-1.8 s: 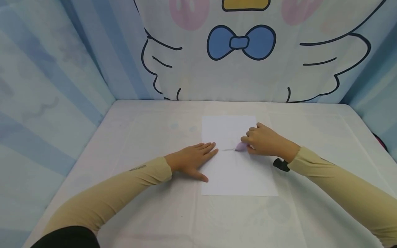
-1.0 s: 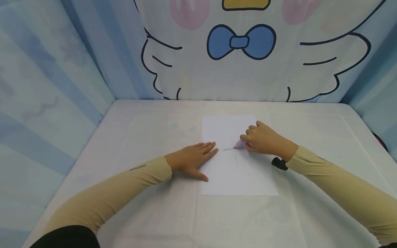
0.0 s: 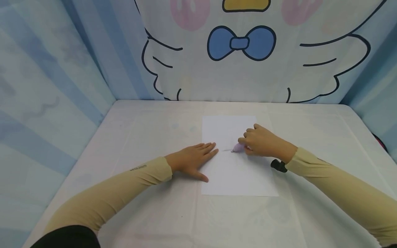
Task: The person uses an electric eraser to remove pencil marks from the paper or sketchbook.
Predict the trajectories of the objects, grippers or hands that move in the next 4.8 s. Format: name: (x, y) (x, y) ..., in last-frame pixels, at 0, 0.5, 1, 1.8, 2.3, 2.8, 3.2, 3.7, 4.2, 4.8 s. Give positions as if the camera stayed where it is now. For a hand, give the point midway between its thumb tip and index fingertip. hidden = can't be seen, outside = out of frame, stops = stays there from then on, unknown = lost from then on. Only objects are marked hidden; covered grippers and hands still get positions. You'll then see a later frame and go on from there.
purple electric eraser: (239, 147) (239, 147) (238, 146) (237, 145) (236, 146) (235, 147) (235, 146) (234, 147) (233, 148) (230, 147)
right hand: (245, 143) (245, 144) (245, 144) (243, 144) (242, 143) (241, 144) (240, 144) (240, 144) (239, 144) (235, 144)

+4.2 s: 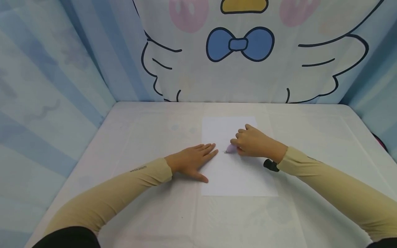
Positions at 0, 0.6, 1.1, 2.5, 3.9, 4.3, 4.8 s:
purple electric eraser: (232, 148) (229, 147) (229, 149) (233, 146) (233, 146) (232, 147) (241, 142)
right hand: (238, 145) (235, 145) (234, 145) (238, 145) (238, 145) (237, 146) (246, 142)

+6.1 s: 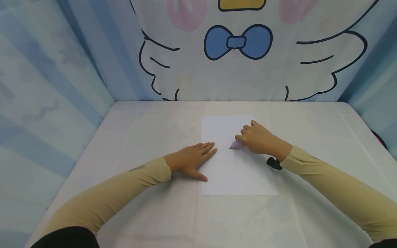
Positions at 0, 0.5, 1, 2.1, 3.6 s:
purple electric eraser: (236, 144) (238, 145) (242, 132) (255, 130) (302, 139)
right hand: (242, 143) (243, 143) (246, 134) (255, 134) (302, 140)

